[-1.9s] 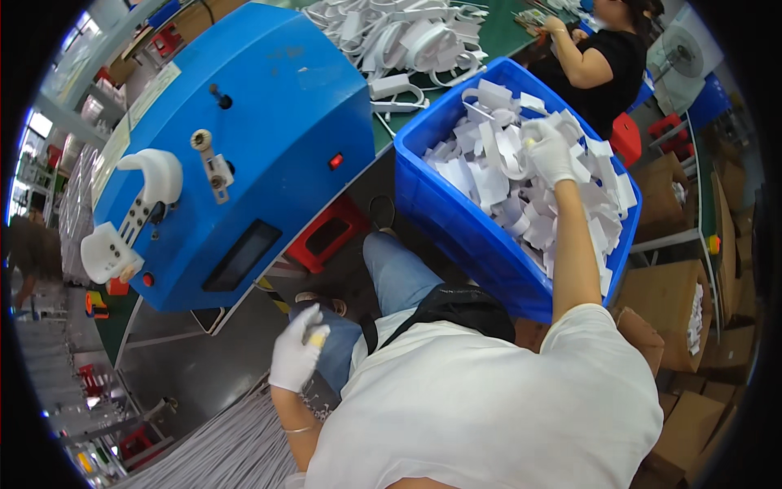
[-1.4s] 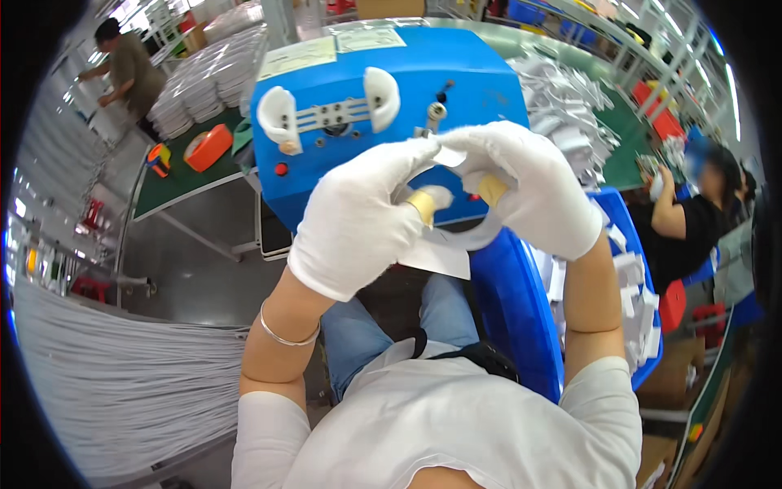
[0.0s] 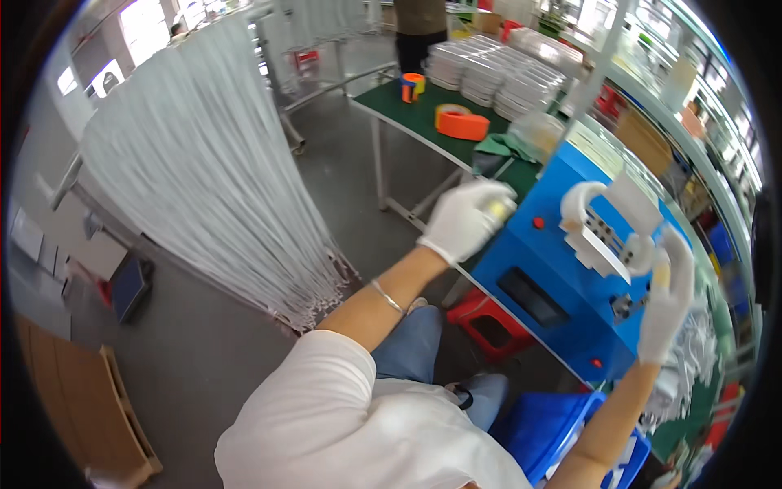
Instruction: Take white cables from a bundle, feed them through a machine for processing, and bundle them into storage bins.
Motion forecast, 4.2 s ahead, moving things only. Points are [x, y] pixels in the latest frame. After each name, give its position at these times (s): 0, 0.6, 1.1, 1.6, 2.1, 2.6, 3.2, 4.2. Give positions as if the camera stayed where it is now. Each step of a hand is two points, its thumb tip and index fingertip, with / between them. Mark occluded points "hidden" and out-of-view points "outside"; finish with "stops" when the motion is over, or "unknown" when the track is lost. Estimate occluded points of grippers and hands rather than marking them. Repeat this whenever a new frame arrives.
white cable: hidden hidden [501, 281] [519, 336] [543, 357] [553, 341] [568, 348] [664, 323]
left hand: [500, 202]/[496, 193] [288, 110]/[290, 112] [514, 407]/[511, 399] [404, 217]/[407, 237] [553, 316]/[545, 330] [556, 210]/[552, 217] [564, 205]/[558, 203] [472, 311]/[484, 294]
right hand: [663, 250]/[665, 232] [648, 301]/[653, 280] [538, 315]/[524, 271] [624, 424]/[614, 396] [567, 365]/[570, 355] [616, 373]/[618, 379] [643, 351]/[642, 359] [675, 348]/[668, 355]

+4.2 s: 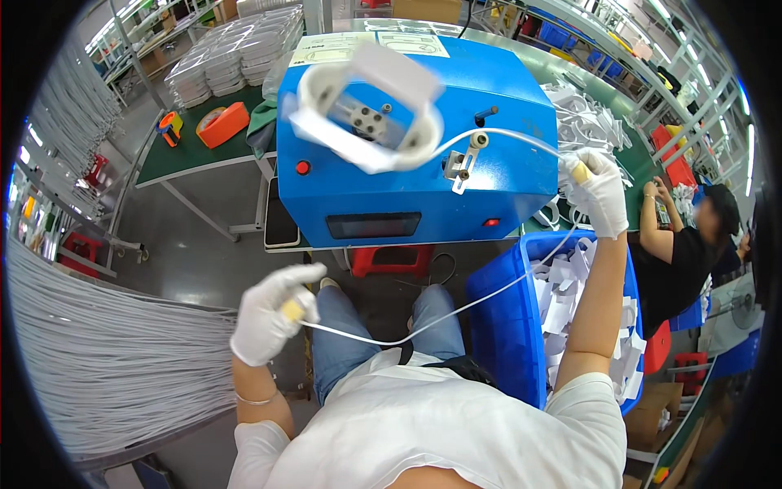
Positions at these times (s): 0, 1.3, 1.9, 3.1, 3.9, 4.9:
white cable: [525, 147] [427, 133] [420, 118] [395, 112] [372, 110] [368, 108]
left hand: [314, 298]/[316, 270] [418, 334]/[424, 322] [384, 42]/[405, 31] [343, 92]/[343, 74] [343, 90]/[342, 65] [293, 139]/[284, 106]
right hand: [564, 156]/[563, 166] [536, 172]/[526, 187] [480, 43]/[482, 37] [396, 73]/[391, 69] [392, 78]/[383, 72] [392, 87]/[384, 76]

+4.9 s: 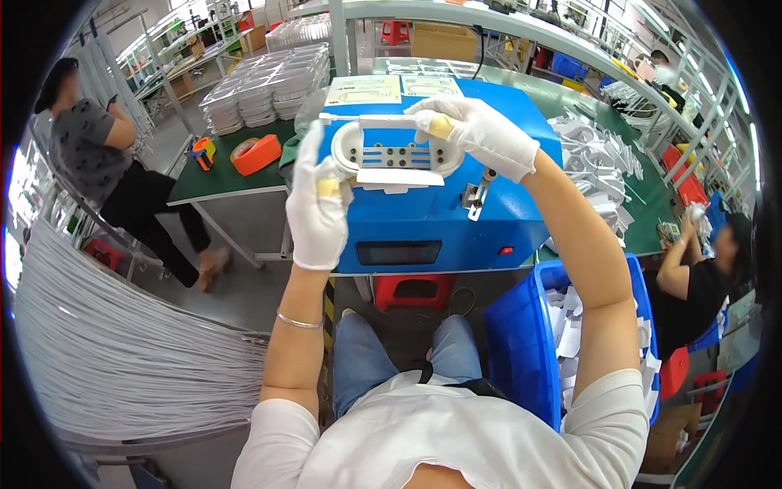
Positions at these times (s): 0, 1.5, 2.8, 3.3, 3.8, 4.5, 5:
white cable: hidden hidden hidden hidden hidden [281, 238] [448, 287]
left hand: [333, 170]/[324, 141] [381, 286]/[381, 256] [343, 126]/[338, 120] [383, 194]/[395, 190] [200, 226]/[183, 223] [328, 278]/[340, 271] [392, 316]/[386, 306]
right hand: [417, 129]/[409, 118] [606, 266]/[610, 267] [455, 141]/[453, 129] [423, 113]/[421, 107] [496, 122]/[491, 99] [400, 235]/[380, 205] [536, 266]/[508, 268]

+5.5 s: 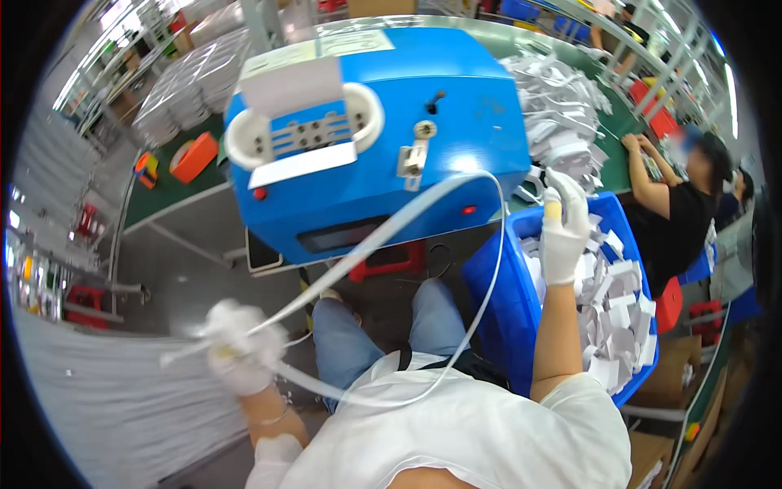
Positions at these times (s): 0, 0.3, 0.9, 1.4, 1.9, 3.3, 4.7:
white cable: [415, 232] [393, 270] [376, 239] [428, 266] [431, 275] [403, 140] [291, 163]
left hand: [208, 326]/[230, 341] [314, 213]/[334, 221] [245, 155]/[247, 155] [256, 164]/[248, 164] [201, 274]/[205, 252] [425, 335]/[436, 325] [190, 176]/[197, 174]
right hand: [543, 199]/[544, 184] [446, 244]/[447, 242] [482, 164]/[488, 168] [493, 99]/[498, 102] [519, 113]/[522, 124] [486, 137]/[488, 153] [472, 205]/[473, 204]

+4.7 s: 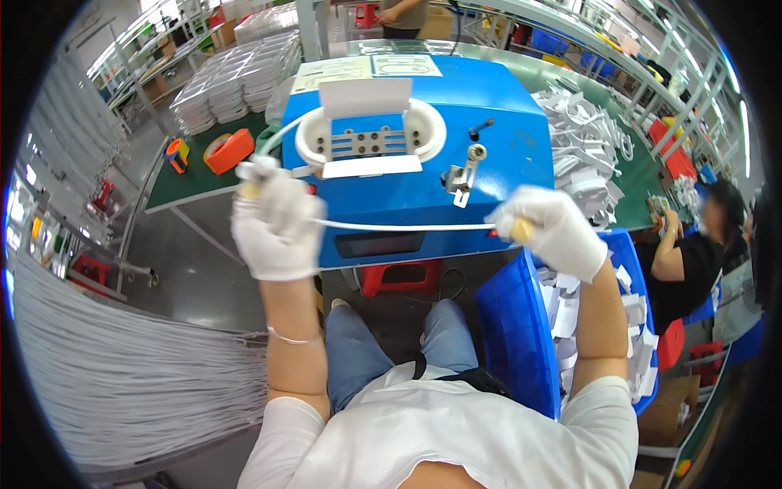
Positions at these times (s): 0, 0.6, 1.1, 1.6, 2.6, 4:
white cable: [354, 165] [353, 120] [347, 133] [339, 138] [400, 144] [358, 130]
left hand: [250, 161]/[263, 159] [286, 17]/[317, 12] [260, 46]/[294, 42] [228, 152]/[251, 143] [334, 177]/[355, 166] [283, 119]/[303, 107]
right hand: [505, 225]/[505, 224] [419, 100]/[411, 99] [419, 95]/[411, 93] [523, 139]/[505, 128] [532, 128]/[531, 125] [409, 109]/[399, 100]

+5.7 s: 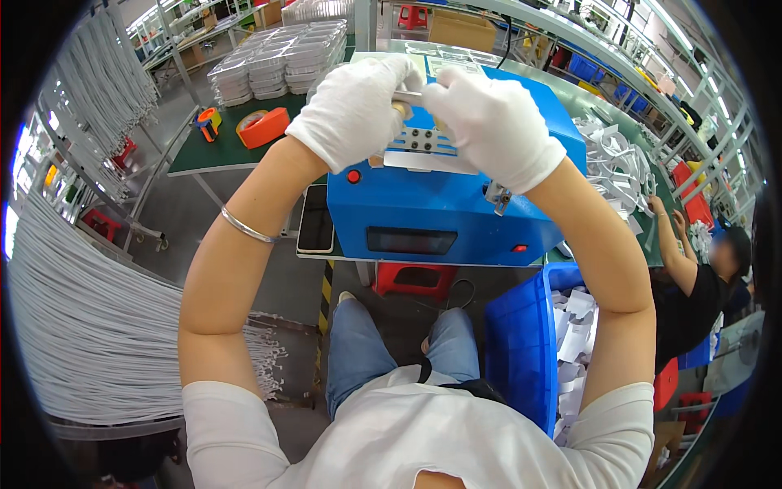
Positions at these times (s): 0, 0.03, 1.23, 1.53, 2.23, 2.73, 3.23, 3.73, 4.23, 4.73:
white cardboard cable holder: [422, 128] [422, 129] [421, 129] [444, 125] hidden hidden hidden hidden hidden hidden
white cable: [422, 128] [422, 129] [408, 131] [393, 119] hidden hidden hidden hidden hidden hidden
white cardboard cable holder: hidden hidden hidden hidden hidden hidden [620, 244] [470, 140] [425, 130] [429, 128]
left hand: [397, 109]/[402, 86] [396, 108]/[402, 87] [381, 175]/[408, 162] [373, 192]/[406, 130] [381, 293]/[385, 258] [435, 303]/[443, 270] [464, 277]/[469, 263] [419, 123]/[419, 105] [357, 113]/[359, 112] [393, 178]/[399, 182]
right hand: [445, 101]/[430, 92] [445, 100]/[432, 91] [443, 117]/[435, 105] [461, 103]/[447, 96] [585, 270]/[585, 265] [565, 316]/[568, 306] [643, 247]/[640, 240] [497, 217]/[513, 167] [487, 123]/[479, 114] [464, 99]/[462, 98]

